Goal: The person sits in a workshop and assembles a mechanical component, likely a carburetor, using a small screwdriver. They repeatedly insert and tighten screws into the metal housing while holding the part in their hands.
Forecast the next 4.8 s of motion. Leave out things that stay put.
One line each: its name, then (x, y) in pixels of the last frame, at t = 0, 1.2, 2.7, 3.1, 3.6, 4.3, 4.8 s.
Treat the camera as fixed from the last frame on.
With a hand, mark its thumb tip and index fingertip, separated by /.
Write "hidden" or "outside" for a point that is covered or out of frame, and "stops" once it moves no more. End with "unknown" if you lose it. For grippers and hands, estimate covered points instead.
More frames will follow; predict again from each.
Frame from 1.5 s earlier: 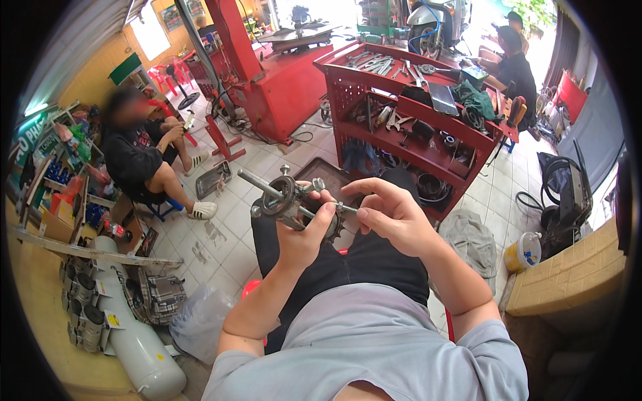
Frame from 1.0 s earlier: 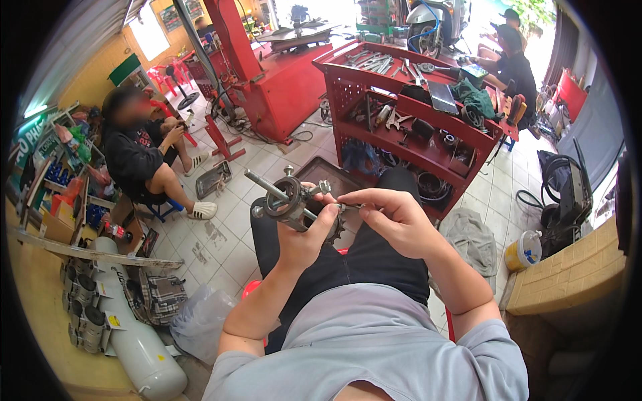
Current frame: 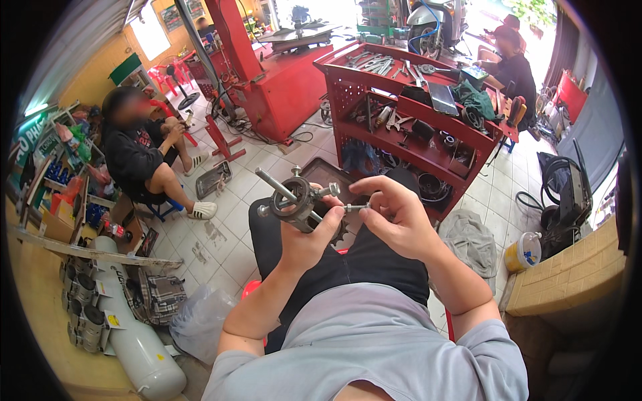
right hand: (365, 211)/(355, 202) (370, 206)/(350, 185) (366, 211)/(348, 203) (366, 214)/(351, 206) (366, 211)/(350, 205) (369, 216)/(354, 213) (364, 206)/(352, 190)

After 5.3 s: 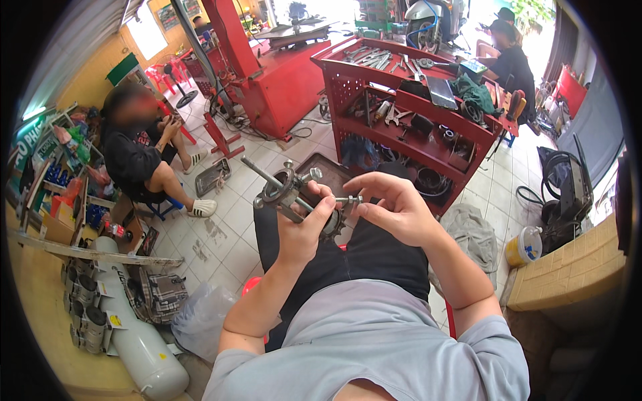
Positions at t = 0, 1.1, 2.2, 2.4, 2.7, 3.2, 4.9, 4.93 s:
metal ring fixture with threaded rod and sprocket: (299, 203) (326, 203) (333, 209) (330, 206) (333, 205) stops
silver bolt with nut: (348, 199) (365, 186) hidden hidden hidden hidden (357, 194) (357, 193)
left hand: (329, 199)/(319, 188) (341, 201)/(339, 192) (346, 207)/(353, 203) (345, 204)/(350, 199) (351, 209)/(354, 201) (355, 209)/(348, 192) (338, 197)/(350, 196) (338, 196)/(351, 197)
right hand: (359, 206)/(349, 189) (377, 182)/(368, 181) (354, 209)/(344, 203) (353, 205)/(345, 198) (359, 202)/(350, 196) (381, 170)/(373, 175) (357, 203)/(351, 194) (358, 201)/(352, 191)

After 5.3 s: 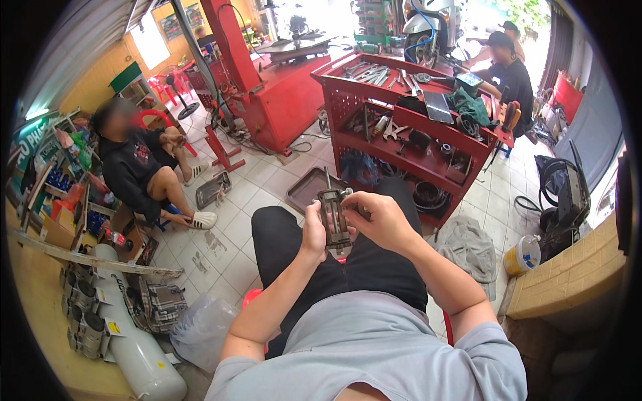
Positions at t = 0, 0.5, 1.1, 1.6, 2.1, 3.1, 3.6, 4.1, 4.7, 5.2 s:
metal ring fixture with threaded rod and sprocket: (334, 218) (345, 213) (346, 212) (345, 209) (340, 207) (342, 210) stops
left hand: (317, 200)/(345, 206) (332, 198)/(344, 201) (330, 198)/(343, 201) (332, 200)/(342, 202) (330, 201)/(334, 197) (338, 208)/(343, 204) stops
right hand: (347, 216)/(347, 206) (351, 207)/(350, 199) (348, 207)/(347, 197) (349, 206)/(351, 202) (338, 217)/(348, 222) (352, 201)/(348, 207) stops

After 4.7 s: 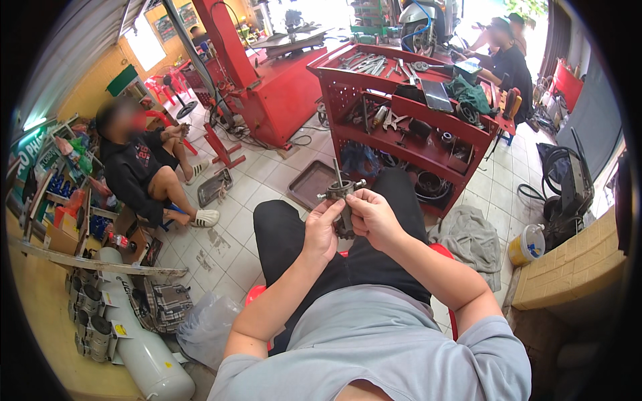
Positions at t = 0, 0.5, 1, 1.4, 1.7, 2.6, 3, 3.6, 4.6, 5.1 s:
right hand: (350, 193)/(352, 202) (350, 193)/(350, 200) (349, 194)/(349, 201) (350, 195)/(349, 199) (353, 195)/(350, 198) (360, 186)/(355, 175) (356, 195)/(351, 182) (352, 202)/(356, 194) (356, 204)/(363, 193) (354, 203)/(369, 202)

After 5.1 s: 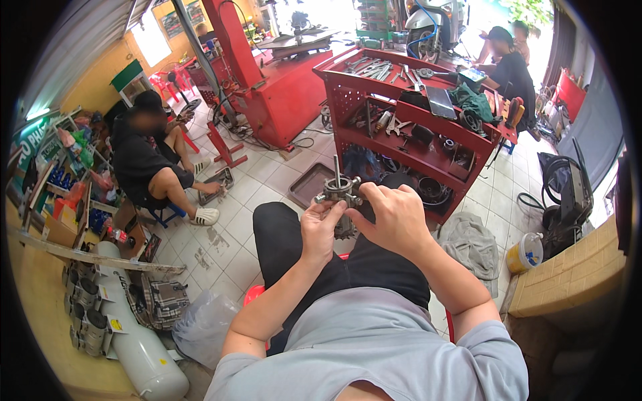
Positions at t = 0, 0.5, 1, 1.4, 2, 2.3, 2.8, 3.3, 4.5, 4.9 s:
metal ring fixture with threaded rod and sprocket: (340, 202) (337, 195) (327, 191) (320, 204) (325, 202) (331, 193) (322, 203) (318, 222) (316, 226) (322, 222)
silver bolt with nut: (353, 200) (354, 200) (351, 203) (350, 225) (348, 230) (345, 204) (356, 230) hidden hidden hidden
left hand: (342, 204)/(342, 200) (343, 202)/(342, 195) (337, 206)/(333, 193) (336, 218)/(324, 213) (334, 225)/(290, 219) (338, 206)/(315, 193) (340, 222)/(288, 215) (319, 237)/(310, 222) (322, 242)/(289, 244) (326, 241)/(286, 248)
right hand: (357, 206)/(373, 205) (355, 209)/(367, 203) (356, 214)/(369, 214) (355, 232)/(358, 245) (352, 238)/(362, 253) (349, 208)/(352, 228) (363, 235)/(367, 243) (359, 248)/(365, 238) (368, 231)/(352, 223) (355, 245)/(353, 224)

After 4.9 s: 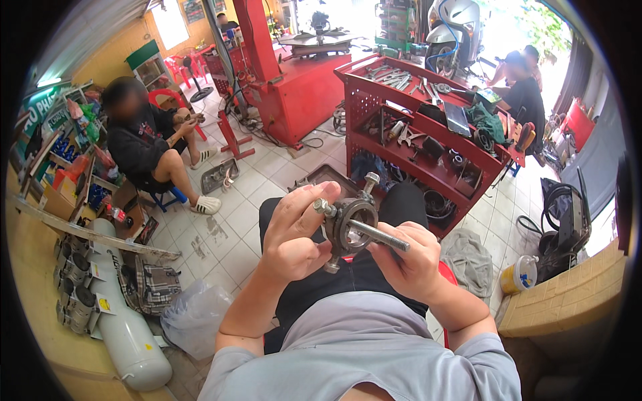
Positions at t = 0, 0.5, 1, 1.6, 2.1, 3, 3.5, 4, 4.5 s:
metal ring fixture with threaded rod and sprocket: (343, 222) (347, 210) (354, 196) (359, 204) (360, 205) (361, 205) (345, 198) (340, 194) (340, 201)
silver bolt with nut: hidden (376, 231) (374, 206) (376, 202) (378, 206) (378, 207) (375, 209) (370, 210) (373, 224)
left hand: (345, 241)/(305, 244) (359, 228)/(324, 215) (359, 211)/(351, 189) (361, 207)/(365, 195) (362, 208)/(366, 197) (363, 211)/(366, 198) (351, 213)/(353, 201) (350, 213)/(349, 200) (350, 220)/(348, 205)
right hand: (372, 247)/(373, 227) (369, 244)/(367, 228) (367, 217)/(378, 206) (378, 214)/(382, 198) (380, 214)/(384, 201) (380, 220)/(386, 206) (375, 217)/(385, 210) (372, 226)/(384, 213) (373, 237)/(381, 227)

